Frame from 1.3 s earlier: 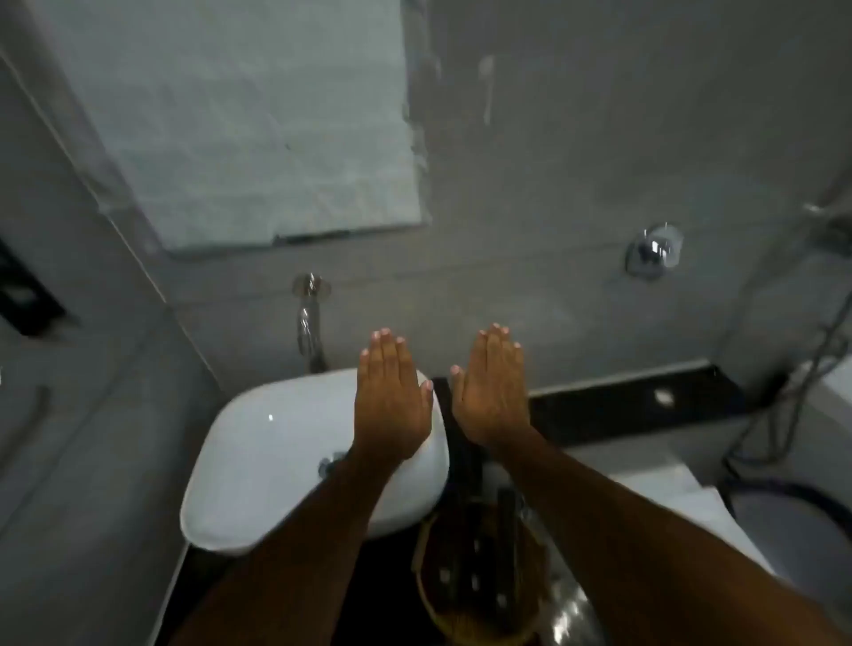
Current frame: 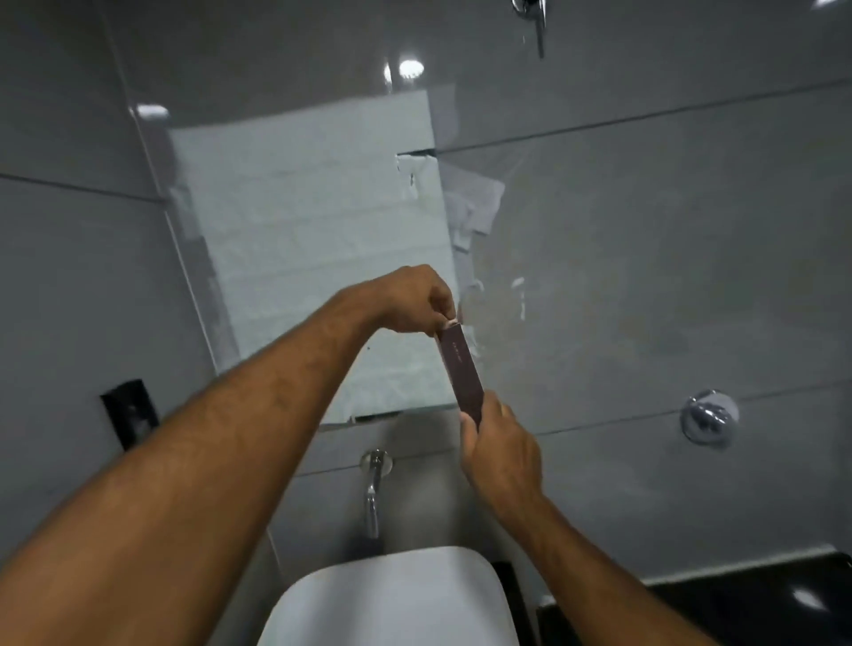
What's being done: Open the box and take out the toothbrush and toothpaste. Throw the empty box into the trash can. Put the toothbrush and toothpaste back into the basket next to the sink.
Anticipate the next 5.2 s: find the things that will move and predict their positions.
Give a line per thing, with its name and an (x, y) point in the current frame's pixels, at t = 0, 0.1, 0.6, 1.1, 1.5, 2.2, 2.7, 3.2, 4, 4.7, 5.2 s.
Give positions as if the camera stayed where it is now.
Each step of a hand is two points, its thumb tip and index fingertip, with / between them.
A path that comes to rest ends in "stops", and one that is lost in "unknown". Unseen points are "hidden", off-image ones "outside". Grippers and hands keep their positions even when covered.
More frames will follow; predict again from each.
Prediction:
long dark brown cardboard box: (462, 376) (450, 364) (404, 337) (385, 339) (418, 331) (404, 322) (445, 375) outside outside hidden hidden
white toothbrush: hidden hidden hidden (391, 424) (394, 423) (309, 356) (362, 404) outside outside outside outside
small red and blue toothpaste tube: hidden hidden (408, 417) (398, 437) (406, 415) (328, 361) (374, 416) outside outside outside outside
left hand: (441, 322)/(446, 325) (430, 311)/(436, 311) (401, 392)/(416, 392) (379, 400)/(412, 407) (413, 422)/(416, 427) (327, 362)/(349, 379) (378, 413)/(392, 449) outside outside outside outside
right hand: (463, 411)/(481, 397) (453, 401)/(471, 382) (426, 325)/(408, 318) (412, 323)/(388, 322) (446, 316)/(415, 308) (406, 342)/(411, 320) (448, 396)/(454, 373) outside outside outside outside

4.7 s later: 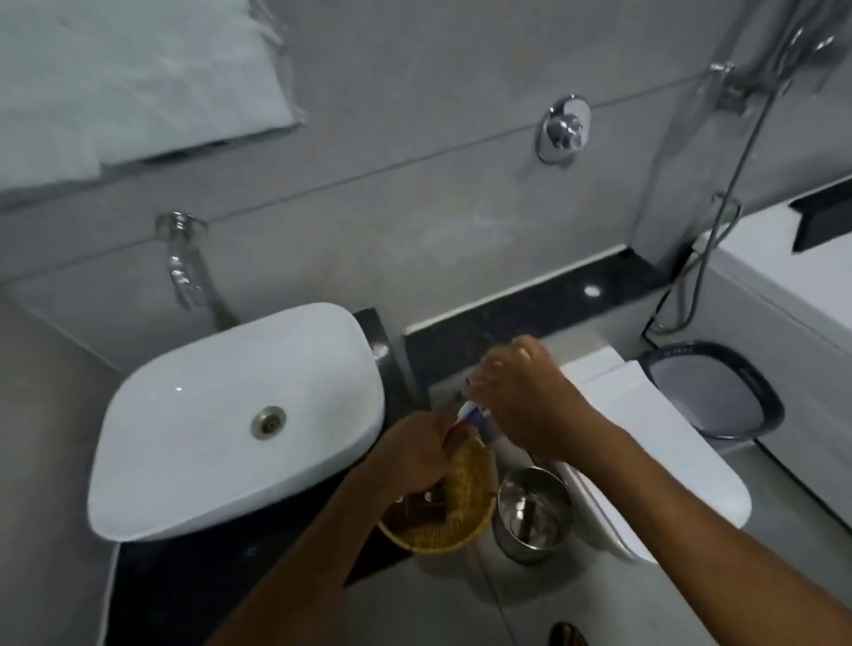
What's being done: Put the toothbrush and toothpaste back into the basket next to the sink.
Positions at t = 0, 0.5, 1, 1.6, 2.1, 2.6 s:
white toothbrush: (481, 462) (443, 426) (445, 460) stops
small red and blue toothpaste tube: (469, 416) (363, 466) (387, 501) (424, 489) (459, 458) (461, 471)
left hand: (471, 423)/(458, 441) (368, 472)/(363, 461) (386, 519)/(378, 505) (433, 498)/(424, 523) (417, 497)/(389, 449) (405, 510)/(383, 464)
right hand: (483, 411)/(478, 400) (458, 451)/(448, 453) (449, 466)/(448, 472) (441, 472)/(429, 451) (476, 466)/(481, 468) (447, 504)/(478, 479)

